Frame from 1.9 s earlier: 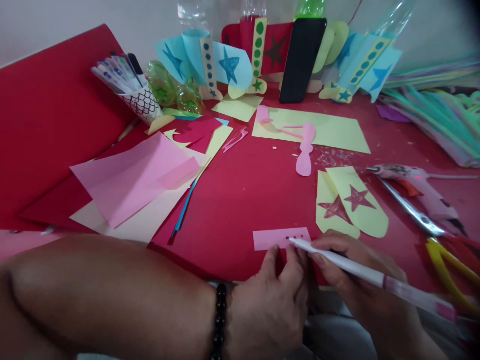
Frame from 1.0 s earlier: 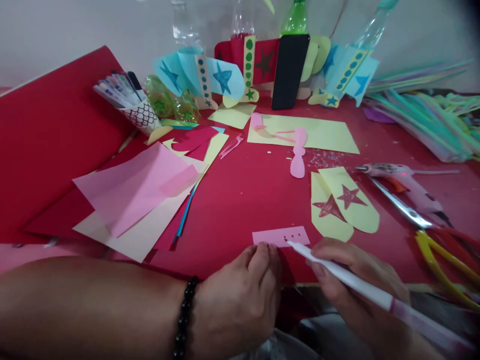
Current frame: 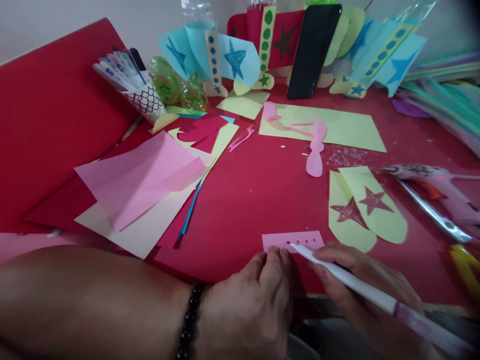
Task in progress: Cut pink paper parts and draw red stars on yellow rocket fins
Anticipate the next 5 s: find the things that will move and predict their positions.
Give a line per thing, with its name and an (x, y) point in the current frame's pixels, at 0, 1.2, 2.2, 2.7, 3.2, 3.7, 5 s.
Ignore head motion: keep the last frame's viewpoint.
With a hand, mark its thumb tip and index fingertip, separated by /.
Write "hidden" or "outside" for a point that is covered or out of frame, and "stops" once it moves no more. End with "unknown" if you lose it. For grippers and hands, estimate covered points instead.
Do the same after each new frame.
white marker pen with pink cap: (383, 301) (360, 298) (365, 293) (359, 291) (358, 289) (360, 290) (363, 279)
left hand: (286, 308)/(293, 275) (282, 310)/(293, 276) (281, 313)/(290, 279) (282, 313)/(288, 278) (280, 313)/(288, 278) (280, 311)/(288, 278) (257, 293)/(271, 256)
right hand: (325, 268)/(322, 259) (307, 266)/(305, 262) (310, 264)/(307, 259) (306, 263)/(303, 257) (307, 265)/(305, 258) (308, 264)/(304, 258) (311, 256)/(310, 250)

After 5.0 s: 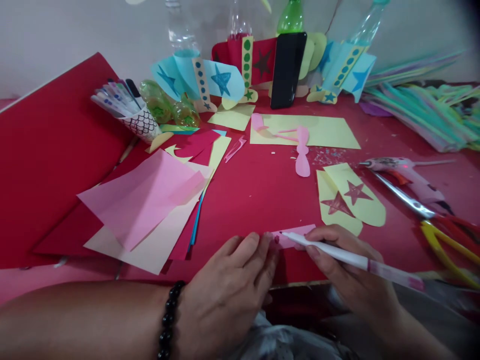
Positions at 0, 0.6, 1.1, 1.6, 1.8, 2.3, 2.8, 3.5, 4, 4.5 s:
white marker pen with pink cap: (354, 259) (347, 266) (348, 269) (346, 270) (346, 266) (383, 278) (368, 275) (362, 271) stops
left hand: (269, 288)/(277, 253) (264, 282)/(280, 251) (265, 283)/(280, 251) (265, 281)/(279, 251) (264, 279)/(279, 250) (271, 289)/(285, 251) stops
right hand: (311, 247)/(309, 242) (304, 251)/(302, 248) (305, 253)/(304, 252) (305, 255)/(303, 253) (306, 252)/(303, 249) (326, 256)/(325, 252) (321, 254)/(320, 253) (319, 254)/(318, 251) stops

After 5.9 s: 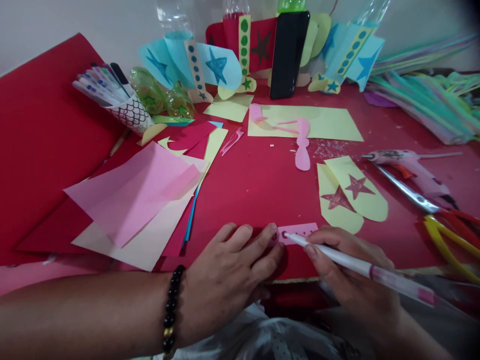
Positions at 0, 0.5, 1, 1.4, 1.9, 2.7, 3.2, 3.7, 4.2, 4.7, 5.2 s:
white marker pen with pink cap: (361, 267) (399, 277) (386, 272) (379, 269) (387, 274) (376, 268) stops
left hand: (270, 289)/(283, 246) (270, 290)/(283, 247) (275, 291)/(291, 245) (276, 291)/(292, 245) (279, 296)/(299, 243) (280, 292)/(298, 242) stops
right hand: (315, 247)/(314, 246) (335, 252)/(336, 249) (331, 250)/(332, 247) (327, 246)/(327, 245) (330, 250)/(332, 249) (326, 246)/(327, 244) stops

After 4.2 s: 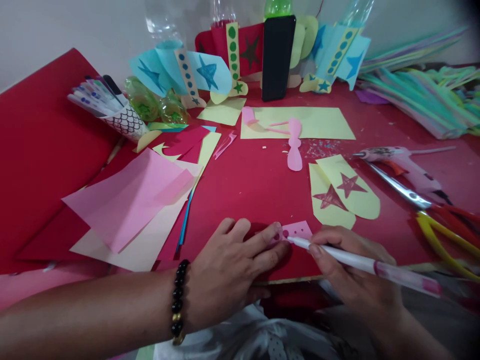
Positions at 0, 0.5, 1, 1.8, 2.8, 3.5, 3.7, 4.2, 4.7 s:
white marker pen with pink cap: (364, 264) (364, 262) (365, 263) (403, 261) (408, 265) (380, 265) (380, 263) (379, 260) (378, 259)
right hand: (314, 244)/(315, 245) (314, 243)/(313, 243) (315, 243)/(315, 245) (337, 243)/(336, 240) (344, 242)/(343, 241) (328, 244)/(328, 242) (326, 242)/(326, 242) stops

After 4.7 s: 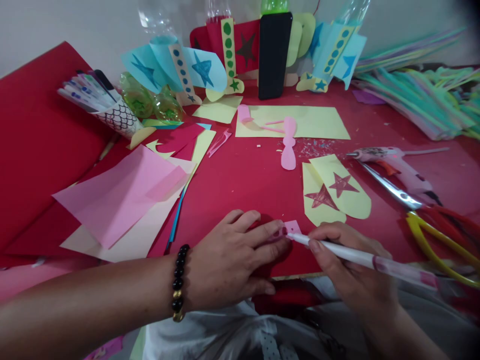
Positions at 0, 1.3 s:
white marker pen with pink cap: (362, 258) (384, 264)
right hand: (313, 238)/(313, 242) (325, 243)/(324, 241)

